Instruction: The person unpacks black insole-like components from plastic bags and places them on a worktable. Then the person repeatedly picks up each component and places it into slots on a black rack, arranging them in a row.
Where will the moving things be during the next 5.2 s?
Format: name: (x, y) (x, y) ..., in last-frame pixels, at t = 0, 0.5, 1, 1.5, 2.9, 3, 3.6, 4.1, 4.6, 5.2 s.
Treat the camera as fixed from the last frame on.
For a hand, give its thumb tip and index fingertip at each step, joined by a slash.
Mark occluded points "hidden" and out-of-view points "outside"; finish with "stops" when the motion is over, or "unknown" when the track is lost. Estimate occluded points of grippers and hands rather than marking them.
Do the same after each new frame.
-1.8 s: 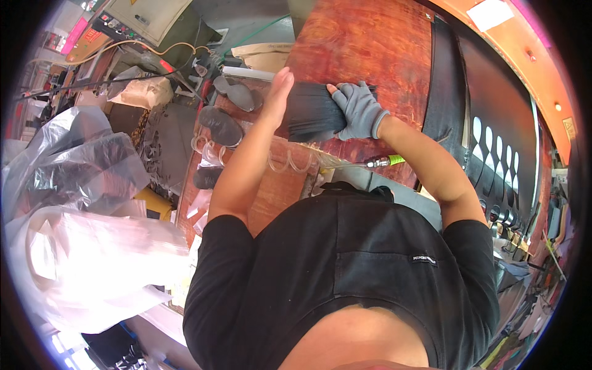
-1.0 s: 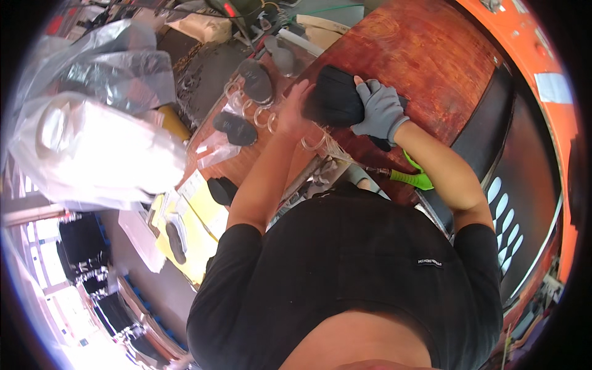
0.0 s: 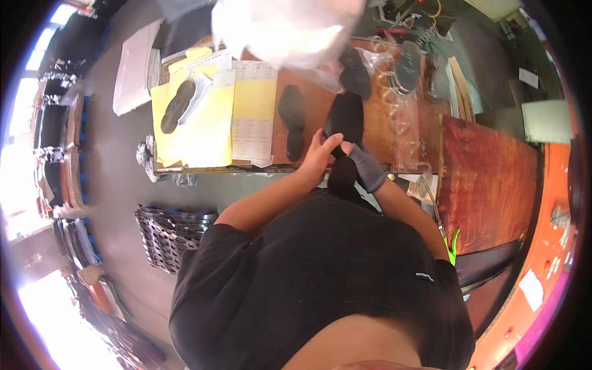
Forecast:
stack of black insoles: (344, 137) (291, 109) (284, 111) (297, 119) (287, 119) (289, 118) stops
left hand: (337, 135)/(326, 129) (296, 111)/(295, 110) (282, 87)/(287, 92) (287, 62)/(301, 72) (263, 81)/(284, 89) (259, 81)/(282, 88) (280, 111)/(288, 115) (264, 88)/(276, 94) (269, 73)/(276, 73) (280, 44)/(285, 46)
right hand: (344, 144)/(339, 134) (300, 114)/(301, 112) (345, 87)/(336, 92) (313, 86)/(308, 85) (314, 89)/(306, 94) (311, 94)/(309, 99) (300, 119)/(303, 118) (330, 106)/(323, 107) (332, 77)/(348, 72) (337, 64)/(354, 56)

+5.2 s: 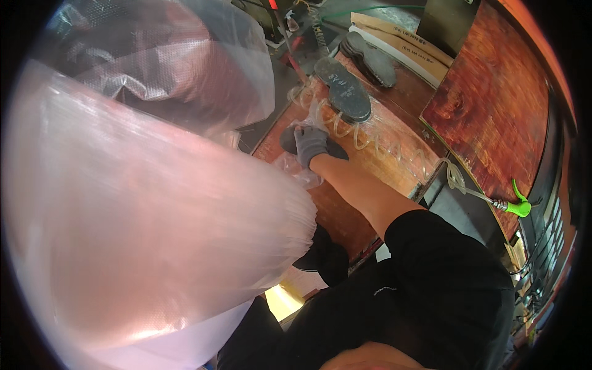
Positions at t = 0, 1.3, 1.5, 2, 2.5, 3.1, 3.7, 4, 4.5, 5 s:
clear plastic bag: (300, 166) (252, 277) (245, 295) (247, 293) (258, 292) (259, 306) (278, 325) (286, 332) (299, 315) (300, 322)
left hand: (243, 182)/(247, 177) (279, 271)/(280, 272) (306, 278)/(304, 282) (310, 288)/(304, 294) (309, 289)/(304, 291) (235, 316)/(243, 321) (261, 300)/(254, 293) (271, 321)/(271, 320) (270, 307)/(264, 303) (267, 299)/(261, 293)
right hand: (297, 150)/(299, 127) (305, 268)/(296, 253) (290, 281)/(286, 267) (286, 274)/(287, 274) (293, 277)/(293, 273) (299, 233)/(297, 233) (281, 287)/(281, 284) (312, 263)/(310, 259) (358, 268)/(348, 254) (360, 299)/(348, 285)

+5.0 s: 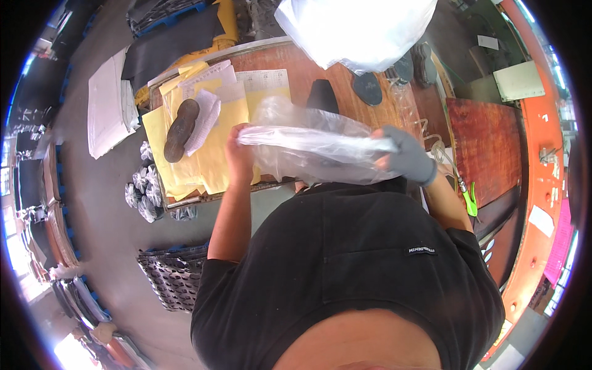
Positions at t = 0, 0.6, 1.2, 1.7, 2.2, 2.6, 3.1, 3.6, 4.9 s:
stack of black insoles: (325, 116) (325, 116) (325, 116) (325, 116) (325, 116) (325, 116) (329, 128) (323, 113) (322, 112)
clear plastic bag: (316, 145) (325, 141) (328, 130) (320, 130) (313, 134) (311, 133) (314, 135) (319, 103) (316, 110)
left hand: (254, 135)/(254, 124) (260, 121)/(264, 112) (314, 71)/(314, 68) (323, 71)/(323, 68) (320, 71)/(321, 69) (318, 70)/(319, 68) (335, 128)/(342, 114) (326, 120)/(338, 110) (274, 92)/(277, 103)
right hand: (378, 156)/(372, 140) (394, 116)/(377, 118) (367, 162)/(350, 164) (349, 167)/(337, 169) (329, 170)/(323, 173) (323, 171)/(325, 176) (322, 167)/(322, 175) (315, 129)/(336, 109) (312, 137)/(331, 110)

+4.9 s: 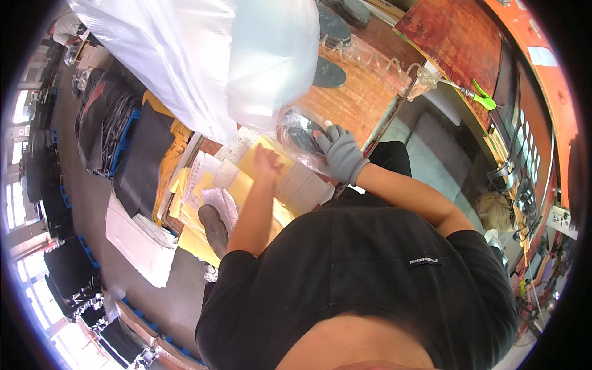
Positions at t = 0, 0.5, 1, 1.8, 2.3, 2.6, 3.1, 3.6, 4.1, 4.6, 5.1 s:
stack of black insoles: (310, 141) (314, 139) (323, 137) (324, 136) (322, 133) (328, 132) (290, 167) (290, 160) (300, 156) stops
clear plastic bag: (303, 139) (308, 139) (317, 143) (312, 140) (314, 137) (323, 137) (301, 173) (302, 167) stops
left hand: (257, 143)/(266, 146) (288, 127)/(304, 121) (285, 125)/(299, 121) (275, 145)/(289, 142) (300, 148)/(298, 148) (301, 138)/(293, 135) (279, 150)/(272, 153) (293, 143)/(281, 145) (297, 141)/(284, 141) (300, 145)/(281, 144) (302, 142)/(283, 142)
right hand: (319, 163)/(315, 129) (317, 157)/(308, 128) (330, 144)/(321, 111) (335, 131)/(329, 103) (335, 123)/(341, 106) (333, 118)/(339, 109) (303, 143)/(291, 150) (304, 141)/(294, 154) (290, 131)/(291, 105) (282, 118)/(279, 109) (340, 67)/(342, 63)

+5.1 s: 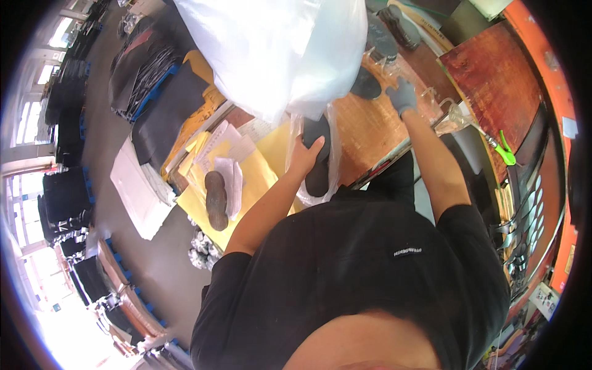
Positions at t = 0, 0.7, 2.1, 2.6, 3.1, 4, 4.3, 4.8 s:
clear plastic bag: (316, 159) (316, 158) (313, 156) (314, 153) (313, 151) stops
left hand: (323, 139)/(306, 134) (323, 137)/(306, 134) (299, 116)/(300, 117) (250, 175)/(244, 176) (313, 180)/(307, 186) (319, 190)/(302, 161) stops
right hand: (378, 80)/(382, 78) (319, 110)/(317, 101) (323, 132)/(334, 133) (375, 138)/(380, 137) (322, 181)/(332, 180) (339, 182)/(343, 179) (327, 184)/(331, 185) (329, 183)/(331, 186)

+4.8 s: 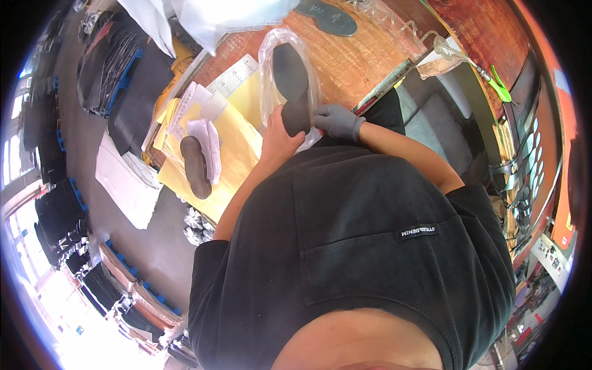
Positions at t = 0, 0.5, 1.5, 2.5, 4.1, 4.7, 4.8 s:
clear plastic bag: (290, 88) (290, 88) (290, 88) (288, 99) (276, 147) hidden hidden
left hand: (301, 134)/(279, 105) (303, 133)/(279, 105) (300, 139)/(297, 123) (282, 151)/(282, 143) (295, 143)/(281, 103) (295, 110)/(308, 113) (293, 109)/(308, 113)
right hand: (312, 124)/(314, 127) (313, 121)/(316, 123) (382, 118)/(399, 110) (282, 42)/(286, 44) (280, 141)/(283, 138) (263, 159)/(253, 138) (262, 153)/(252, 132)

